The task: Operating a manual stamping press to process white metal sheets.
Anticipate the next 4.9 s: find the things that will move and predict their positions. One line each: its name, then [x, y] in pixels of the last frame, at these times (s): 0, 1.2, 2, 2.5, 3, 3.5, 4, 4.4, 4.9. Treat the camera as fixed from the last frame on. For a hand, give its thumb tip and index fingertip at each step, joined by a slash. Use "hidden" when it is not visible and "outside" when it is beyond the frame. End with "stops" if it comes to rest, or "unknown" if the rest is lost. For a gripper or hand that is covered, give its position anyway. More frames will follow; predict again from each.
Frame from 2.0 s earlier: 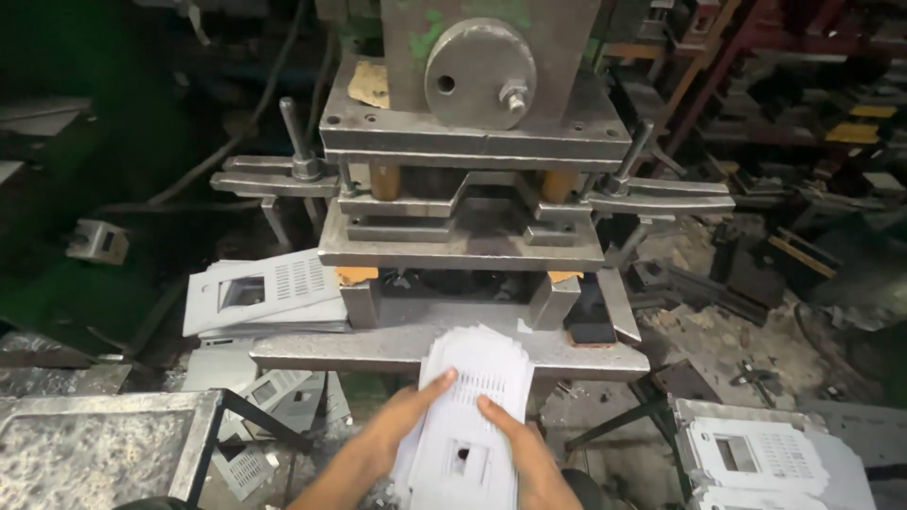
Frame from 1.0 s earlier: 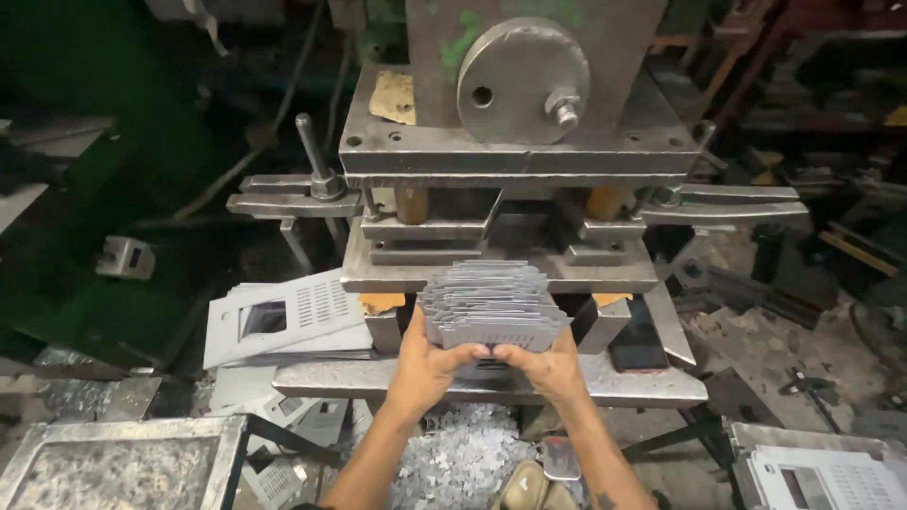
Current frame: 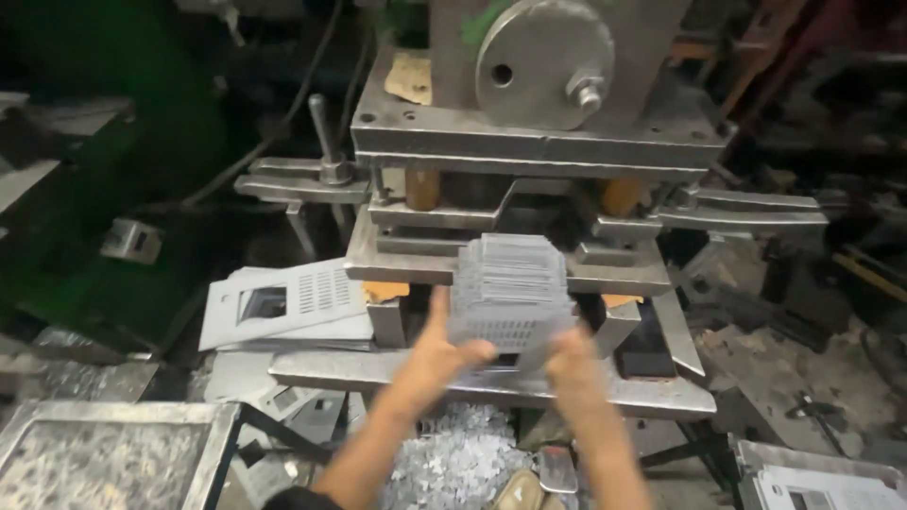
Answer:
stack of notched white metal sheets: [510, 297] [517, 291] [514, 281] [510, 272] [510, 274] [519, 271] [506, 281] [546, 325] outside
left hand: [490, 348]/[442, 286] [503, 363]/[444, 277] [502, 321]/[454, 277] [501, 293]/[453, 236] [491, 294]/[446, 231] [484, 304]/[456, 263] [472, 312]/[471, 281] [519, 359]/[513, 328] outside
right hand: [540, 323]/[536, 286] [545, 360]/[542, 309] [519, 314]/[525, 289] [512, 304]/[564, 245] [507, 305]/[563, 240] [520, 313]/[558, 281] [504, 321]/[534, 279] [546, 369]/[569, 334] outside

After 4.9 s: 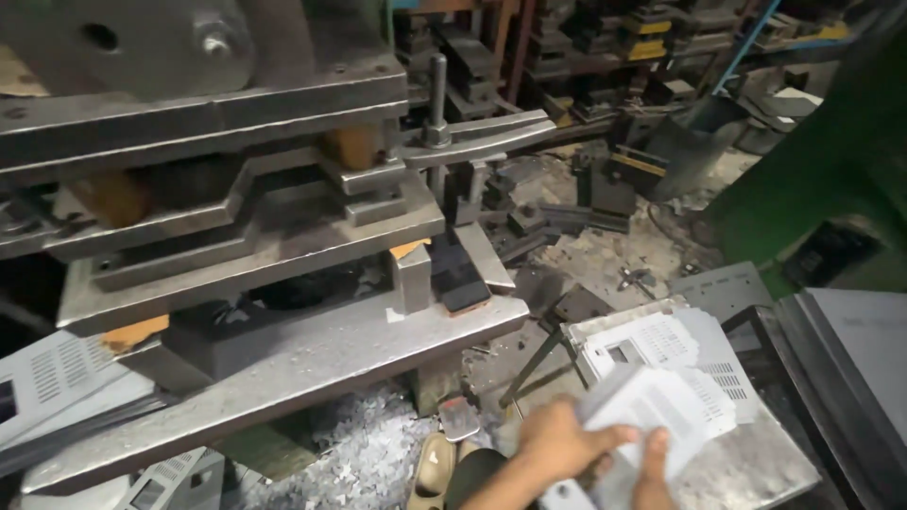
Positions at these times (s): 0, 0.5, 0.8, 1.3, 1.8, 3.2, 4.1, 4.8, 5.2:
stack of notched white metal sheets: [641, 429] [714, 451] [711, 446] [712, 434] [701, 409] [691, 396] [705, 395] [690, 417] [688, 407]
left hand: [628, 431]/[579, 427] [694, 458]/[659, 442] [692, 435]/[665, 401] [669, 417]/[607, 369] [654, 401]/[632, 369] [617, 379]/[649, 398] [642, 388]/[638, 399] [642, 487]/[656, 441] [696, 476]/[675, 439]
right hand: [643, 492]/[626, 468] [744, 455]/[717, 432] [744, 442]/[717, 416] [731, 419]/[694, 425] [711, 405]/[692, 415] [627, 390]/[646, 406] [644, 405]/[647, 415] [710, 388]/[755, 389] [702, 389]/[737, 391]

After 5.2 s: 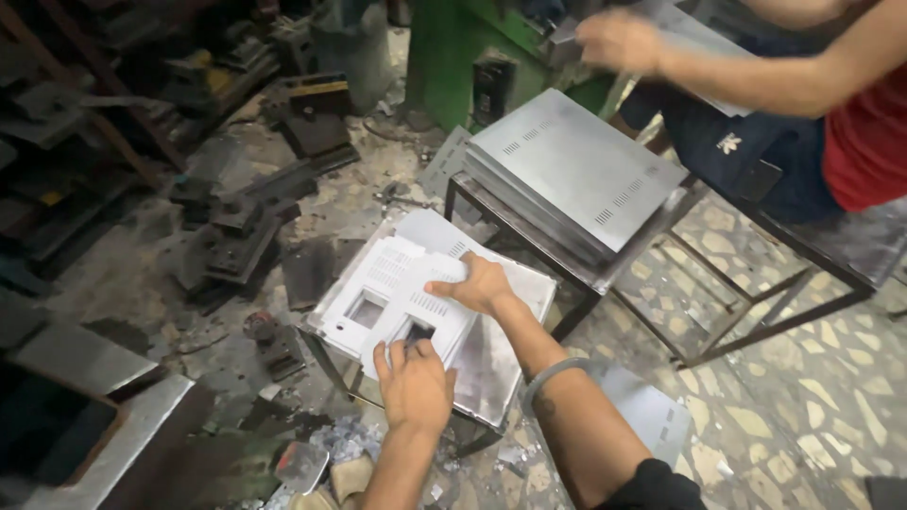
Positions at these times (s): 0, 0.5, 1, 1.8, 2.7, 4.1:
left hand: [456, 374]/[425, 358] [445, 372]/[424, 349] [441, 389]/[402, 341] outside outside outside
right hand: [428, 292]/[466, 262] [430, 296]/[469, 263] [431, 296]/[471, 263] [370, 439]/[382, 406] [268, 509]/[266, 498] outside

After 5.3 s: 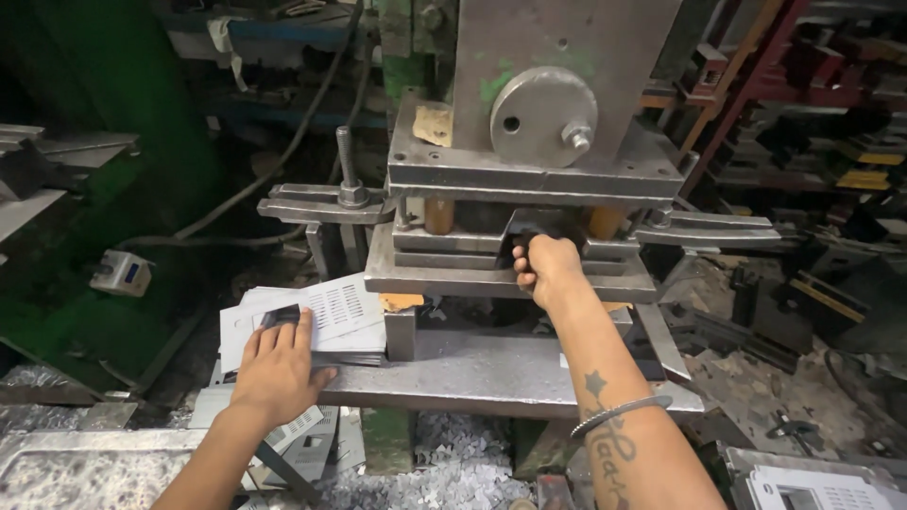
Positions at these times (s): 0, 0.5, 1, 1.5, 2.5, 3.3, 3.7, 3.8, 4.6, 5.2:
white slotted metal sheet: [530, 235] [533, 240] [491, 377] [492, 383] [492, 383] [492, 383] [492, 383] [492, 383] hidden hidden
white slotted metal sheet: [303, 317] [303, 317] [302, 325] [241, 357] [531, 250] [529, 255] [530, 251] [534, 249] [498, 385] [498, 385]
white slotted metal sheet: hidden hidden hidden [299, 323] [299, 323] [285, 349] [281, 369] [269, 373] [475, 338] [522, 297]
left hand: [331, 372]/[301, 309] [332, 375]/[303, 311] [275, 352]/[221, 344] [160, 401]/[183, 411] [363, 427]/[378, 401] [216, 403]/[231, 406] [204, 433]/[221, 428] [198, 434]/[215, 428] [370, 368]/[391, 367] [432, 304]/[450, 308]
right hand: [532, 249]/[523, 247] [536, 245]/[528, 241] [520, 407]/[510, 407] [502, 443]/[490, 456] [536, 261]/[527, 250] [524, 266]/[516, 264] [533, 259]/[526, 253] [534, 261]/[528, 262] [508, 416]/[494, 417] [536, 323]/[523, 333]

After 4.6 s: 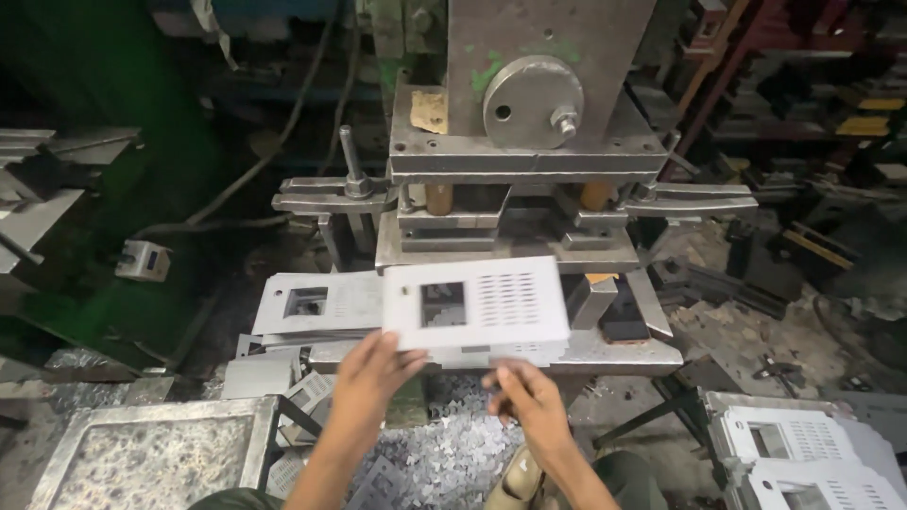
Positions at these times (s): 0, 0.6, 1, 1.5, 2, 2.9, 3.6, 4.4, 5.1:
white slotted metal sheet: [473, 303] [512, 266] [522, 213] [523, 222] [521, 222] [508, 327] [493, 340] stops
white slotted metal sheet: [326, 302] [326, 302] [326, 302] [326, 302] [326, 301] [270, 350] [512, 234] [518, 226] [519, 225]
white slotted metal sheet: hidden hidden hidden hidden hidden [331, 306] [331, 306] [331, 306] [317, 323]
left hand: [383, 335]/[402, 333] [435, 276]/[451, 278] [403, 336]/[416, 336] [228, 367]/[235, 370] [246, 334]/[246, 336] [193, 425]/[205, 416] [433, 268]/[448, 269] [223, 360]/[226, 360] [263, 362]/[245, 363]
right hand: [508, 370]/[496, 371] [528, 287]/[518, 296] [520, 222]/[513, 217] [518, 233]/[513, 227] [517, 230]/[513, 227] [543, 355]/[533, 362] [519, 254]/[506, 256] [518, 238]/[511, 231] [523, 230]/[512, 221]

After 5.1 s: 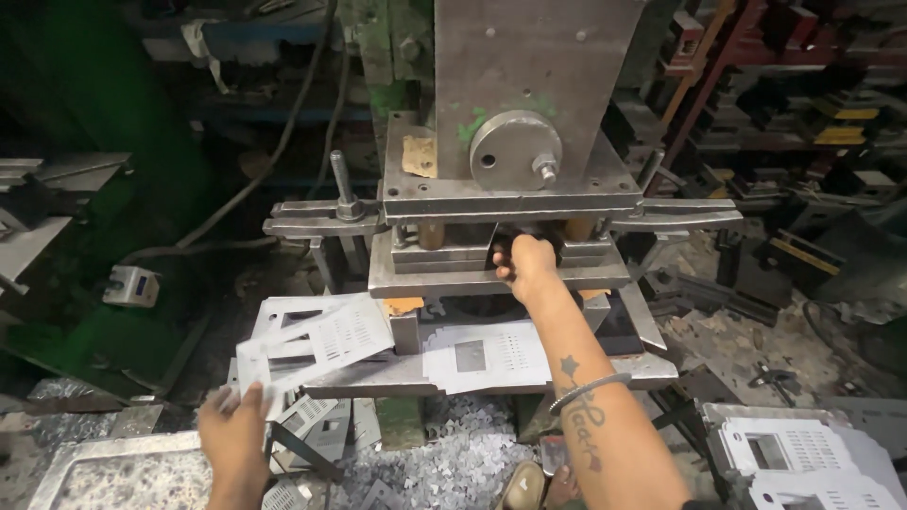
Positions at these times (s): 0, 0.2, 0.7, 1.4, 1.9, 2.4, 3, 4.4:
white slotted metal sheet: [513, 239] [512, 232] [503, 345] [491, 362] stops
white slotted metal sheet: [315, 344] [313, 349] [261, 374] [483, 262] [513, 260] [522, 233] [517, 235] [513, 316]
white slotted metal sheet: [305, 315] [305, 315] [305, 315] [305, 315] [305, 315] [305, 315] [305, 315] [281, 353]
left hand: [259, 385]/[241, 386] [249, 395]/[259, 395] [186, 432]/[203, 424] [421, 287]/[436, 286] [447, 289]/[456, 285] [414, 387]/[424, 389] [263, 407]/[268, 407] [193, 409]/[207, 408]
right hand: [517, 243]/[505, 235] [518, 242]/[510, 234] [529, 375]/[521, 383] [505, 273]/[492, 276] [523, 281]/[512, 291] [520, 232]/[509, 229] [514, 250]/[506, 243] [539, 347]/[530, 351]

